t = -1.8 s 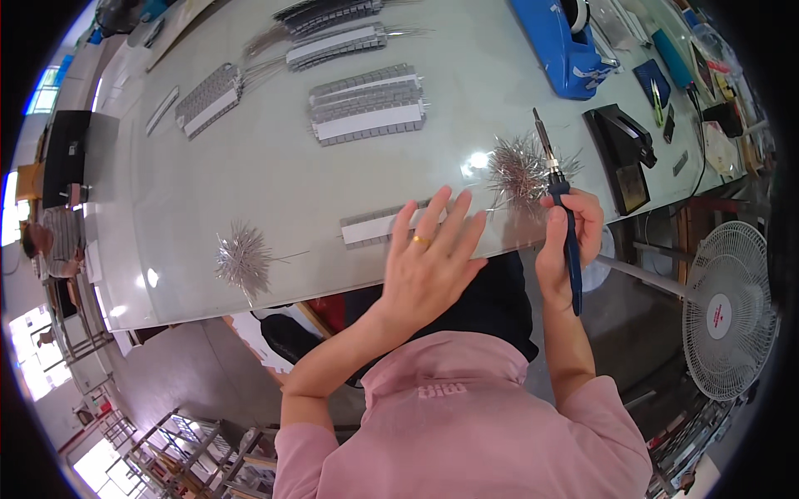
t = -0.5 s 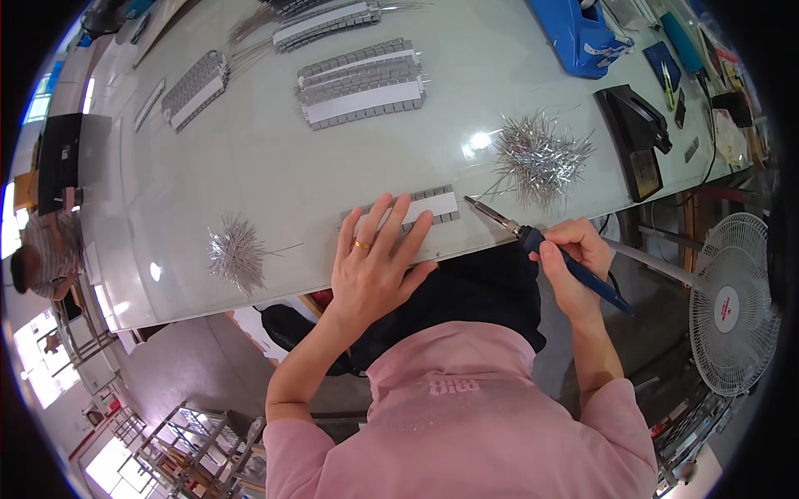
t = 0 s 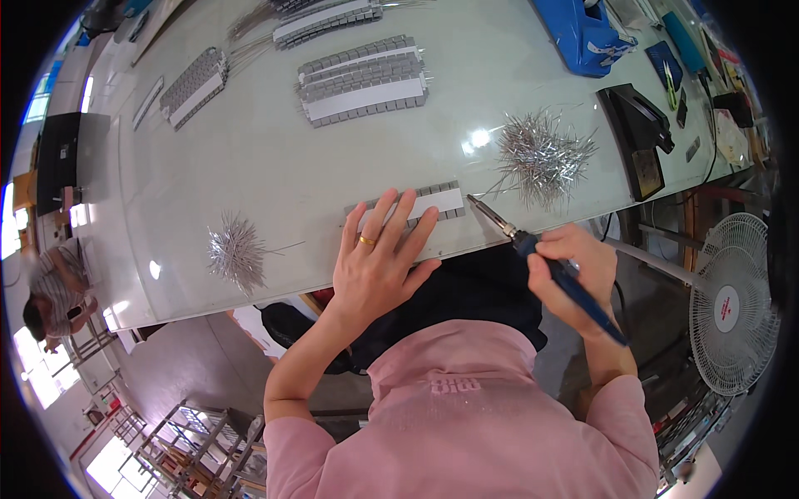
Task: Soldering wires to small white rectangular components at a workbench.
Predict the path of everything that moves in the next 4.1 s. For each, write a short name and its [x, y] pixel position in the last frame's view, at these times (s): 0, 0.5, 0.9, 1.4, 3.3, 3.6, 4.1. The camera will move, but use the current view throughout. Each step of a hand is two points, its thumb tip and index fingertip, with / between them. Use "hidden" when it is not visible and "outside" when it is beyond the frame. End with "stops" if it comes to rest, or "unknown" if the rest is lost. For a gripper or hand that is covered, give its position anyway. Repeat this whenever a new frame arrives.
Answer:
blue soldering iron: [542, 258] [533, 247] [443, 252] [439, 254] [592, 178] [578, 179] [585, 194]
white and gray rectangular component: [406, 208] [403, 211] [403, 211] [403, 211] [413, 235] [310, 10] [323, 18]
left hand: [429, 259]/[432, 213] [322, 273]/[296, 243] [357, 265]/[333, 230] [366, 266]/[345, 227] [397, 252]/[410, 229] [309, 22]/[318, 6] [371, 130]/[368, 90]
right hand: [532, 258]/[545, 249] [537, 255]/[543, 244] [441, 258]/[450, 242] [437, 257]/[446, 244] [592, 182]/[606, 168] [581, 188]/[599, 175] [594, 172]/[604, 160]

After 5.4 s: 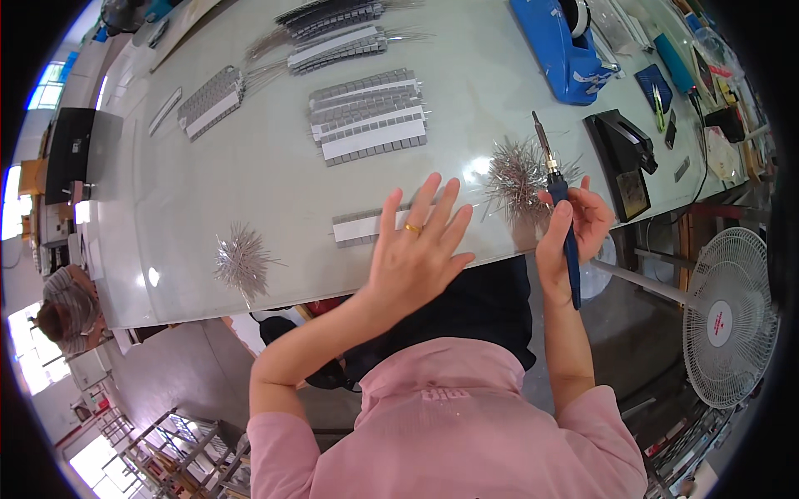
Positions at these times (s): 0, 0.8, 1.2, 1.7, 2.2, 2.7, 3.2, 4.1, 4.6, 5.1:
blue soldering iron: [561, 203] [525, 259] [531, 254] [525, 264] [532, 264] [560, 237] [491, 266] [414, 268] [448, 244] [557, 196]
white and gray rectangular component: [390, 222] [391, 226] [396, 224] [399, 226] [405, 220] [395, 221] [395, 221] [395, 221] [395, 221] [404, 213]
thin silver wire: hidden hidden hidden hidden hidden hidden [306, 248] [326, 244] [326, 236] hidden
left hand: [461, 256]/[469, 210] [409, 281]/[407, 234] [417, 281]/[412, 233] [419, 282]/[416, 234] [433, 284]/[424, 227] [311, 287]/[279, 257] [347, 281]/[319, 252] [371, 277]/[347, 239] [392, 296]/[383, 279] [446, 256]/[422, 228]
right hand: [556, 202]/[579, 192] [523, 260]/[531, 257] [536, 246]/[539, 251] [524, 261]/[533, 260] [530, 261]/[534, 259] [571, 239]/[575, 230] [493, 270]/[501, 258] [414, 270]/[417, 261] [452, 240]/[455, 235] [553, 178]/[559, 199]

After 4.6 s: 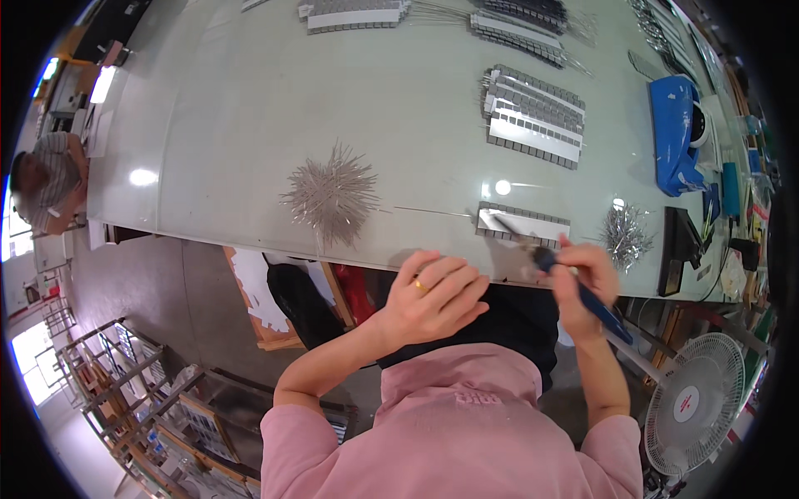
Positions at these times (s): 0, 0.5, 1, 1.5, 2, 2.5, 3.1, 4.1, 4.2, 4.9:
blue soldering iron: [557, 269] [634, 263] [628, 235] [621, 222] [621, 220] [616, 228] [622, 288] [618, 259] [623, 259] [629, 264]
white and gray rectangular component: [524, 226] [531, 222] [537, 218] [543, 214] [540, 212] [530, 224] [532, 241] [503, 281] [506, 287] [527, 34]
thin silver wire: [433, 211] hidden hidden hidden hidden hidden hidden [396, 240] [401, 239] hidden
left hand: [478, 297]/[485, 279] [532, 276]/[534, 245] [549, 255]/[543, 226] [549, 230]/[536, 207] [549, 232]/[539, 202] [549, 249]/[544, 205] [532, 276]/[533, 222] [483, 289]/[502, 273] [483, 293]/[507, 276] [512, 64]/[525, 47]
right hand: [561, 268]/[568, 265] [642, 249]/[632, 265] [625, 222]/[632, 213] [621, 208]/[627, 199] [620, 208]/[625, 199] [609, 227]/[614, 221] [617, 262]/[622, 252] [609, 266]/[616, 259] [612, 266]/[621, 258] [620, 268]/[626, 263]

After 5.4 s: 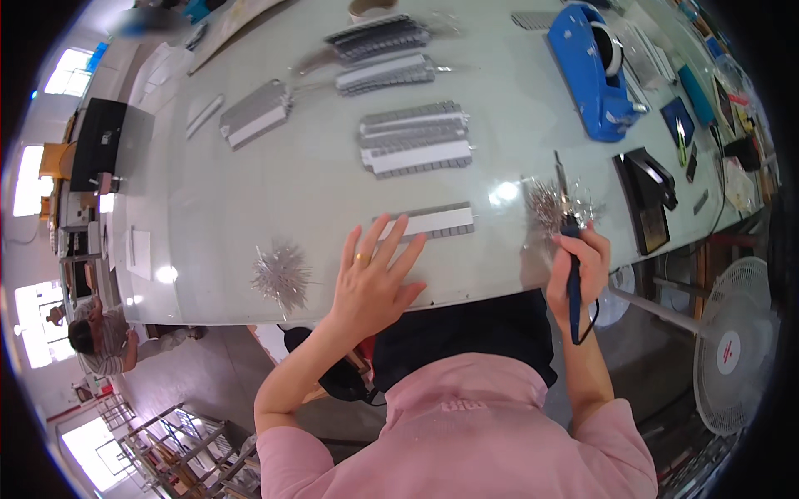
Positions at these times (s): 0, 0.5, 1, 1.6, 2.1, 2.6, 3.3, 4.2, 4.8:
blue soldering iron: [572, 240] [529, 261] [565, 277] [548, 299] [550, 298] [542, 304] [486, 292] [447, 301] [510, 264]
white and gray rectangular component: [422, 225] [420, 250] [435, 252] [431, 254] [434, 251] [430, 252] stops
left hand: [414, 282]/[421, 237] [427, 301]/[433, 260] [442, 300]/[446, 260] [441, 301]/[441, 264] [443, 301]/[445, 264] [442, 302]/[445, 262] [367, 302]/[344, 275] [399, 297]/[380, 266] [419, 318]/[409, 292]
right hand: [557, 248]/[562, 238] [514, 270]/[516, 263] [554, 287]/[571, 267] [545, 308]/[552, 293] [544, 308]/[552, 293] [541, 313]/[545, 297] [491, 303]/[491, 288] [449, 308]/[443, 295] [515, 273]/[516, 257]

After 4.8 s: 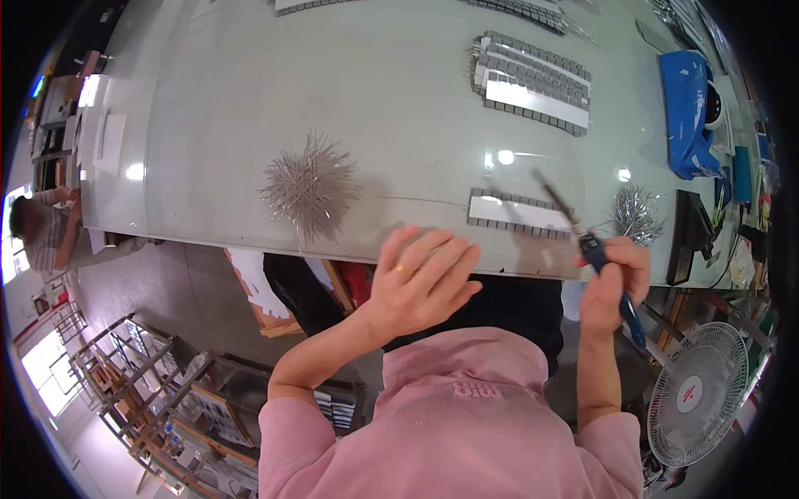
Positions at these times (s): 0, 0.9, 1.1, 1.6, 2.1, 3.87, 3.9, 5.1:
blue soldering iron: [595, 256] [629, 264] [640, 260] [631, 250] [629, 256] [604, 291] [603, 292] [601, 299]
white and gray rectangular component: [522, 213] [513, 264] [534, 263] outside stops
white and gray rectangular component: [537, 106] [537, 106] [537, 106] [537, 106] [537, 106] [515, 204] stops
left hand: [471, 280]/[476, 249] [488, 267]/[510, 253] [493, 249]/[525, 238] [503, 7]/outside [484, 194]/[510, 149] [490, 257]/[516, 217] [490, 257]/[517, 217] [494, 255]/[523, 219]
right hand: [598, 266]/[604, 251] [632, 272]/[638, 261] [643, 268]/[647, 258] [627, 258]/[636, 249] [625, 259]/[634, 252] [601, 296]/[611, 287] stops

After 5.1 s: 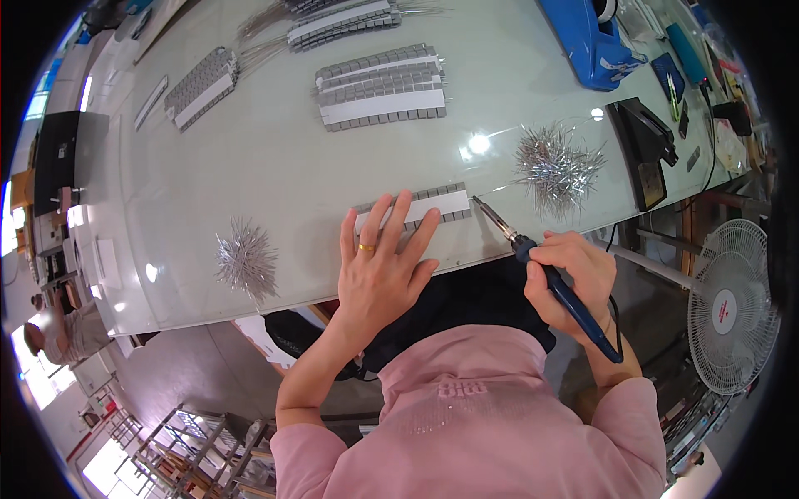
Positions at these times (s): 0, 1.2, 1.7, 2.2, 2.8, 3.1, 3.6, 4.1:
blue soldering iron: [539, 266] [514, 249] [497, 256] [484, 264] [428, 271] [426, 270] [453, 251] [565, 232]
left hand: [426, 259]/[435, 216] [346, 273]/[311, 234] [312, 257]/[273, 231] [377, 265]/[346, 225] [384, 273]/[353, 225] [382, 274]/[354, 228] [370, 301]/[347, 270] [456, 273]/[432, 204]
right hand: [535, 265]/[543, 256] [517, 255]/[522, 243] [499, 264]/[506, 249] [482, 269]/[488, 255] [426, 279]/[423, 268] [423, 276]/[421, 266] [453, 252]/[458, 243] [572, 236]/[575, 222]

